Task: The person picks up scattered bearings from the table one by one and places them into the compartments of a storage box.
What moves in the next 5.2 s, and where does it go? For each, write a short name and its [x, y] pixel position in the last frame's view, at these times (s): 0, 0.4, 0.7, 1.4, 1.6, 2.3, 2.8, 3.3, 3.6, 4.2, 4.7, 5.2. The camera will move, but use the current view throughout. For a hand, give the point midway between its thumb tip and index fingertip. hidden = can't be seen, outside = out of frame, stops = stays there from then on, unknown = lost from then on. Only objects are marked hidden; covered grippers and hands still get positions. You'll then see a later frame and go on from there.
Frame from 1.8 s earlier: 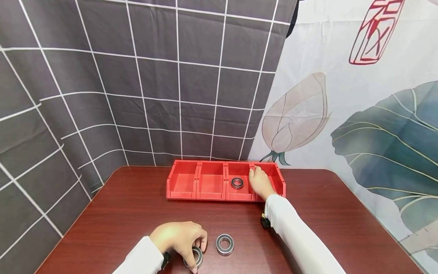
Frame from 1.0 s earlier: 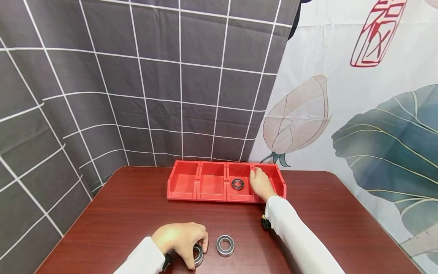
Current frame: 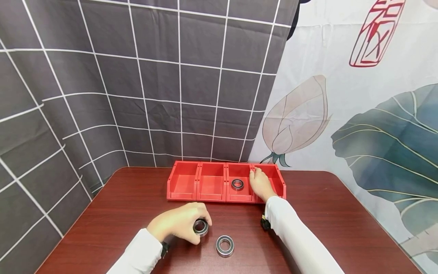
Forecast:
steel ball bearing with black seal: [201, 227] [202, 214] [203, 205] [206, 186] [208, 181] [213, 178] [215, 178] [216, 179] [216, 179] [217, 182] hidden hidden
left hand: [206, 235] [210, 219] [211, 210] [215, 189] [217, 184] [220, 181] [222, 180] [222, 180] [221, 181] [221, 185] [221, 188] [221, 189]

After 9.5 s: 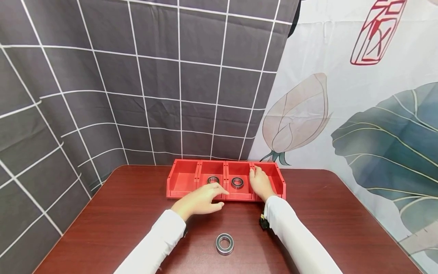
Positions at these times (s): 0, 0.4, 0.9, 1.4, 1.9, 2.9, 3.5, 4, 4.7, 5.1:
steel ball bearing with black seal: [224, 244] [224, 244] [224, 244] [224, 244] [225, 243] [225, 243] [225, 243] [224, 241] [221, 233] [217, 219]
left hand: [228, 201] [232, 216] [235, 230] [236, 242] [235, 250] [233, 253] [233, 253] [231, 249] [228, 238] [226, 222]

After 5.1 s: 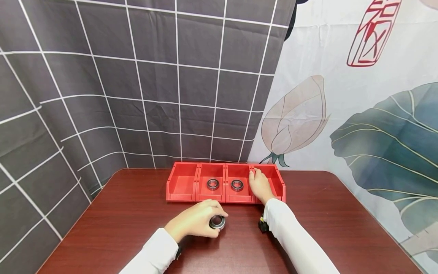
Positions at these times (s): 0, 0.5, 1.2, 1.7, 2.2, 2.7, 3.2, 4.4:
steel ball bearing with black seal: [217, 221] [210, 212] [198, 199] [189, 189] [185, 182] [183, 179] stops
left hand: [225, 225] [219, 214] [207, 200] [197, 190] [192, 183] [190, 179] stops

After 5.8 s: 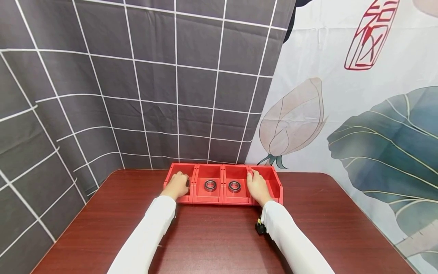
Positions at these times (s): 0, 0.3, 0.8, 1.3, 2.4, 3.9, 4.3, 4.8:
left hand: [191, 186] [191, 187] [191, 188] [191, 185] [189, 177] [195, 181] [197, 183] [199, 186]

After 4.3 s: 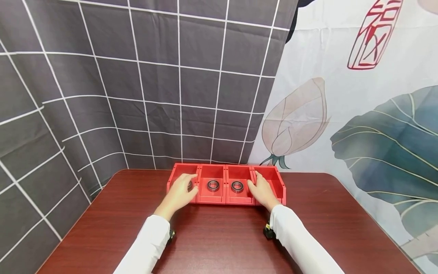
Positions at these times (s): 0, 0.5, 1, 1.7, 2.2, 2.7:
left hand: [200, 182] [202, 185] [207, 190] [212, 198] [216, 208] [217, 217]
right hand: [255, 176] [255, 183] [252, 187] [247, 194] [242, 204] [245, 214]

